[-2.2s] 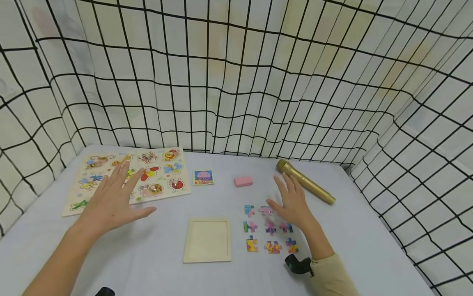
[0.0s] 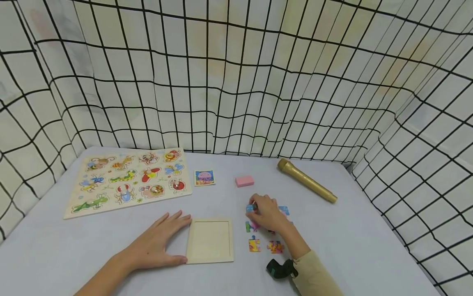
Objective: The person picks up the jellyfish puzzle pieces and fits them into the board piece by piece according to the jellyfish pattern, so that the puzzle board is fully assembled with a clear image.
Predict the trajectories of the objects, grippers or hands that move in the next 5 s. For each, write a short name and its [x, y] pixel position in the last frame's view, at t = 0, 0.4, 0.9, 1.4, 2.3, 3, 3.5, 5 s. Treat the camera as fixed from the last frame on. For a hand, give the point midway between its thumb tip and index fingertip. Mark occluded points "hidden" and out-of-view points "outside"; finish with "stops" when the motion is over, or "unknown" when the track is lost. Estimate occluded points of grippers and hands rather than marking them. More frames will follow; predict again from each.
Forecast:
blue and pink top-left corner puzzle piece: [251, 210] [250, 210] [246, 210] [236, 211] [212, 220] [198, 227] stops
right hand: [239, 208] [239, 206] [237, 203] [228, 205] [203, 215] [192, 220] [192, 221] [191, 229]

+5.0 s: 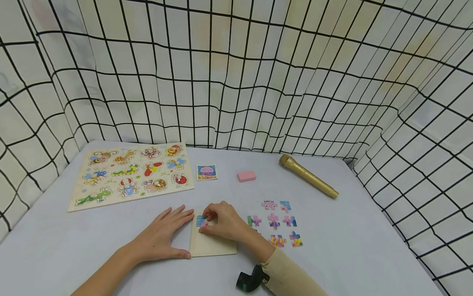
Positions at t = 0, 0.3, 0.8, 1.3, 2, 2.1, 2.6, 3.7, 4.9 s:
pink puzzle piece with jellyfish eyes: [269, 205] [269, 205] [269, 205] [269, 205] [269, 205] [269, 205] [269, 205] [268, 205] [239, 205]
right hand: [193, 223] [194, 222] [205, 213] [232, 199] [256, 195] [259, 197] [262, 199] [260, 202] [231, 201]

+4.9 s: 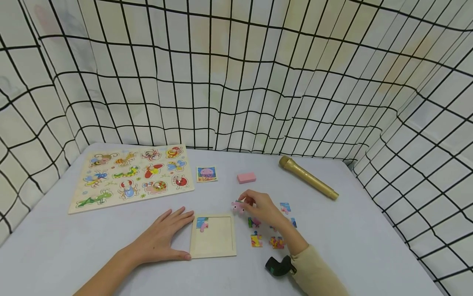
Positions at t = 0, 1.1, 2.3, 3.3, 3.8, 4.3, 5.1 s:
pink puzzle piece with jellyfish eyes: [239, 206] [217, 219] [212, 223] stops
right hand: [231, 203] [209, 215] [205, 222] [205, 221] [205, 221] [213, 216] [250, 205]

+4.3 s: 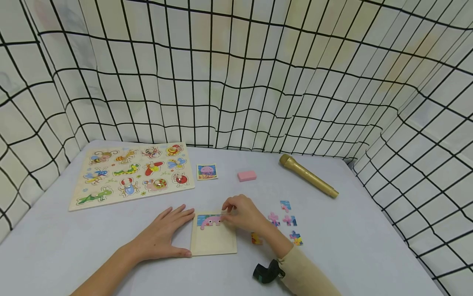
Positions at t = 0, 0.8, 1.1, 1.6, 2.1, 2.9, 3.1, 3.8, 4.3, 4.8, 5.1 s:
blue and pink top-right corner puzzle piece: [285, 206] [285, 206] [285, 206] [285, 206] [286, 205] [286, 204] [286, 204] [271, 202] [253, 207] [241, 210] [234, 212]
right hand: [214, 214] [250, 203] [267, 200] [283, 203] [281, 206] [278, 204] [278, 204] [264, 200] [246, 204] [232, 207] [227, 208]

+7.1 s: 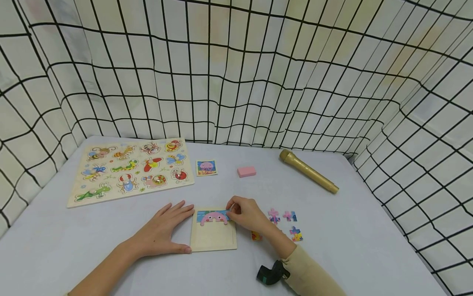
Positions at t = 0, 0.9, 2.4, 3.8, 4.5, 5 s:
green and pink edge puzzle piece: hidden hidden [255, 216] [230, 214] [212, 221] [207, 224]
right hand: [218, 211] [224, 210] [248, 215] [223, 209] [206, 216] [202, 218]

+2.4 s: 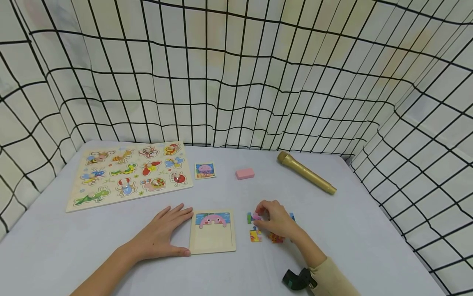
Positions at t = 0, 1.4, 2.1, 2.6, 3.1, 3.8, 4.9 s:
green and pink edge puzzle piece: [253, 218] [229, 216] [211, 223] [206, 226] [202, 230] stops
right hand: [246, 217] [222, 211] [205, 218] [200, 220] [197, 222] [195, 223] [218, 213]

